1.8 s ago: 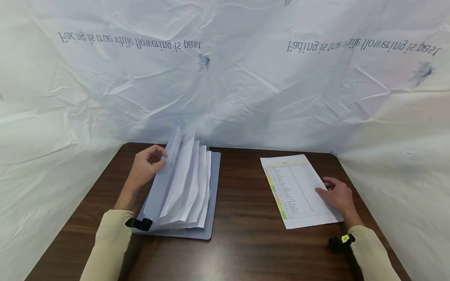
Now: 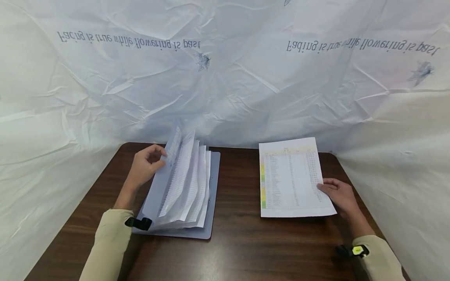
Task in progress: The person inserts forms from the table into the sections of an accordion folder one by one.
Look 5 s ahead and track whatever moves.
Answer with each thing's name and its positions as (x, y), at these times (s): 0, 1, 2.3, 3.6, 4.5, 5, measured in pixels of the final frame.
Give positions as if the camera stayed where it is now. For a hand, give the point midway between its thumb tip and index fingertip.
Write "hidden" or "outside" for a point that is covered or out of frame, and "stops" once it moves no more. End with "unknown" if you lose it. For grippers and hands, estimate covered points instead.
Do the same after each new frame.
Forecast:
printed paper form with yellow and green highlights: (293, 179) (265, 179) (239, 187) (235, 187) (226, 189) (222, 190)
right hand: (323, 183) (293, 185) (267, 192) (263, 191) (249, 195) (242, 195)

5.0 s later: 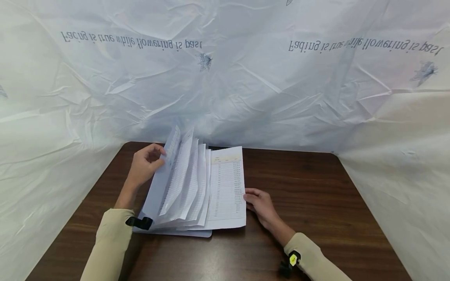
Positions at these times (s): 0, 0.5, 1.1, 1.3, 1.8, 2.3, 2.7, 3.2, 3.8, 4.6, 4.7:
printed paper form with yellow and green highlights: (224, 190) (219, 191) (215, 191) (213, 191) (212, 191) (210, 191) (208, 192) hidden hidden hidden hidden
left hand: (162, 157) (162, 157) (163, 157) (163, 157) (164, 158) (163, 158) (163, 159) (163, 158) (171, 159) (187, 166) (190, 167)
right hand: (244, 195) (234, 194) (221, 192) (219, 193) (216, 192) (213, 193) (210, 195) (213, 194) (213, 201) (214, 206) (213, 206)

